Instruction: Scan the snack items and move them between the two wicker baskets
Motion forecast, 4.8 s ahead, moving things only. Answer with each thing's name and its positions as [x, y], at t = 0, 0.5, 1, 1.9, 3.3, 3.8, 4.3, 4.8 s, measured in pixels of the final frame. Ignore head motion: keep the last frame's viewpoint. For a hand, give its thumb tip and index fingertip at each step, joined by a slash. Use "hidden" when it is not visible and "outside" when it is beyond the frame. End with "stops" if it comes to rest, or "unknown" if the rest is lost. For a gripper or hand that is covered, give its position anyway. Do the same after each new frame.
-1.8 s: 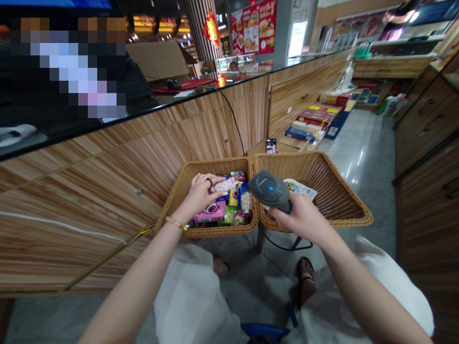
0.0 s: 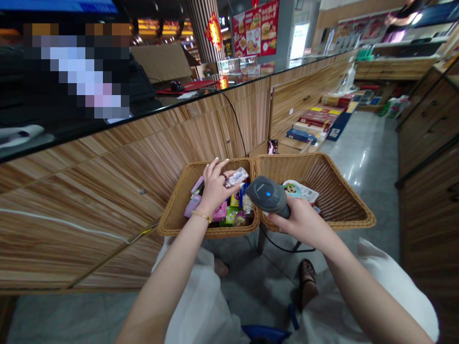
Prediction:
gray handheld barcode scanner: [269, 196] [268, 196] [268, 196] [274, 192] [272, 193] [272, 193] [269, 196] [263, 205]
small yellow candy pack: hidden hidden hidden hidden [210, 195] [214, 191] [220, 181] [219, 181]
left hand: [240, 185]/[236, 175] [240, 185]/[235, 175] [240, 186]/[235, 175] [227, 177]/[227, 163] [217, 199]/[212, 197] [219, 195]/[215, 193] [226, 187]/[227, 181] [224, 187]/[226, 180]
right hand: [270, 214]/[270, 211] [269, 214]/[269, 211] [270, 214]/[270, 212] [274, 209]/[277, 209] [274, 211]/[274, 209] [273, 212]/[274, 210] [271, 215]/[271, 214] [266, 224]/[264, 220]

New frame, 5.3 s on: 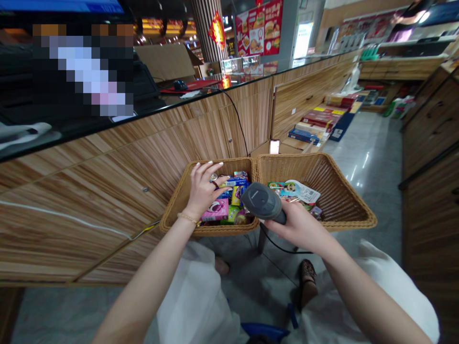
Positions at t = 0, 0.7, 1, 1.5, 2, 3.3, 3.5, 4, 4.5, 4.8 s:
gray handheld barcode scanner: [264, 204] [271, 198] [273, 195] [270, 195] [271, 195] [268, 197] stops
small yellow candy pack: [222, 181] [247, 172] hidden hidden hidden hidden hidden hidden hidden hidden
left hand: [227, 186]/[228, 180] [251, 179]/[257, 167] [226, 178]/[227, 167] [219, 189]/[217, 180] [222, 183]/[220, 180] [228, 181]/[230, 175] stops
right hand: [267, 221]/[265, 218] [273, 216]/[272, 214] [274, 213]/[273, 211] [272, 213]/[271, 211] [272, 213]/[270, 209] [271, 215]/[271, 215] stops

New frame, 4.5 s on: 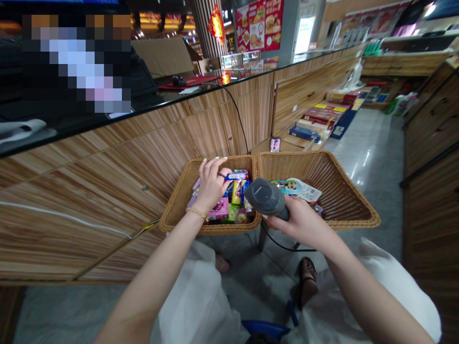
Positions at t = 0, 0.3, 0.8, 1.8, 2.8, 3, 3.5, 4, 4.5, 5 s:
slim blue candy pack: [237, 176] [237, 176] [273, 175] [290, 187] stops
clear tube of colorful candy: [213, 175] [213, 175] [213, 175] [213, 176] [226, 175] [226, 175] [227, 175] stops
left hand: [230, 179]/[230, 174] [230, 180]/[232, 174] [260, 173]/[265, 163] [211, 182]/[214, 172] [223, 174]/[218, 171] [222, 176]/[220, 172] [222, 182]/[220, 173] [224, 182]/[221, 171] stops

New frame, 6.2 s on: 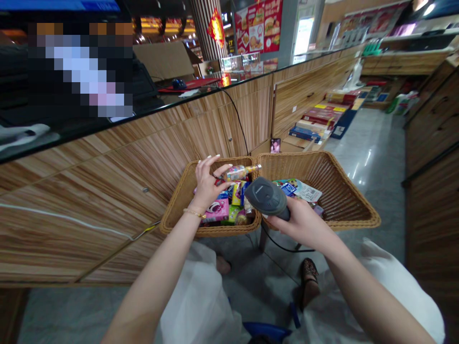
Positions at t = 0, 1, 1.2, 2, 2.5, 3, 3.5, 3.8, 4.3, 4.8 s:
gray handheld barcode scanner: [268, 198] [274, 194] [275, 192] [284, 176] [282, 183] [284, 179] [274, 185] [271, 185] [274, 185] [275, 186]
clear tube of colorful candy: [239, 172] [243, 179] [248, 179] [295, 211] stops
clear candy bottle with blue cap: [248, 204] [248, 204] [248, 204] [249, 202] [241, 189] [241, 178] [242, 176] [243, 176] [243, 176] [257, 172]
left hand: [233, 182]/[229, 166] [239, 185]/[239, 168] [241, 187]/[247, 175] [251, 218]/[253, 188] [242, 201]/[244, 172] [240, 191]/[237, 164] [240, 189]/[237, 162] [240, 189]/[237, 163] [241, 190]/[238, 163] [259, 193]/[259, 160]
right hand: [270, 216]/[271, 215] [275, 213]/[273, 210] [276, 211]/[276, 209] [284, 202]/[290, 201] [284, 207]/[287, 201] [284, 201]/[289, 199] [278, 204]/[280, 204] [276, 203]/[279, 203] [279, 202]/[283, 204] [282, 203]/[284, 203]

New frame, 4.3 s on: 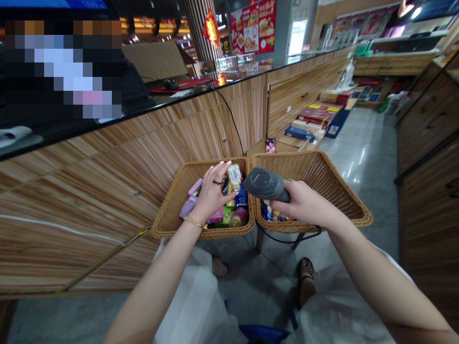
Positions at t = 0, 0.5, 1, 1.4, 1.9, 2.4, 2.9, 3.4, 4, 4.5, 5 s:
gray handheld barcode scanner: [267, 186] [268, 187] [276, 179] [273, 180] [272, 181] [270, 183] [264, 191] [266, 189] [276, 179] [273, 181] [273, 182]
clear candy bottle with blue cap: [235, 178] [249, 174] [272, 209] stops
blue and yellow snack pack: [242, 198] [242, 198] [242, 198] [242, 198] [242, 198] [234, 185] [232, 181] [231, 182] hidden hidden hidden
left hand: [235, 192]/[231, 165] [253, 194]/[252, 162] [221, 183]/[219, 159] [229, 203]/[232, 179] [233, 207]/[238, 181] [235, 201]/[232, 173] [233, 194]/[231, 167] [234, 193]/[230, 165] [248, 187]/[249, 153] [208, 202]/[216, 185] [204, 209]/[226, 212]
right hand: [272, 204]/[277, 205] [275, 205]/[278, 204] [279, 198]/[282, 198] [277, 200]/[279, 199] [277, 200]/[279, 200] [275, 201]/[279, 201] [272, 208]/[273, 207] [273, 205]/[275, 205] [279, 197]/[283, 199] [277, 199]/[279, 199] [277, 200]/[278, 199]

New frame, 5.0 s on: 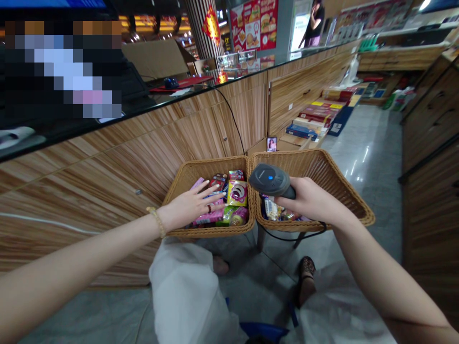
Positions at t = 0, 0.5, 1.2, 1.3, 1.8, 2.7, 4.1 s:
gray handheld barcode scanner: [273, 182] [270, 182] [257, 199] [258, 199] [261, 197] [275, 187] [267, 189]
pink snack box: [209, 212] [216, 196] [223, 183] [223, 184] [224, 178] hidden [273, 174]
left hand: [204, 208]/[226, 211] [211, 209]/[221, 178] [224, 197]/[219, 167] [225, 197]/[219, 167] [227, 193]/[219, 163] [224, 182]/[220, 156] [198, 191]/[203, 186]
right hand: [276, 199]/[278, 199] [274, 200]/[279, 201] [264, 217]/[261, 211] [264, 217]/[261, 211] [266, 215]/[261, 209] [279, 207]/[277, 204] [274, 209]/[272, 206]

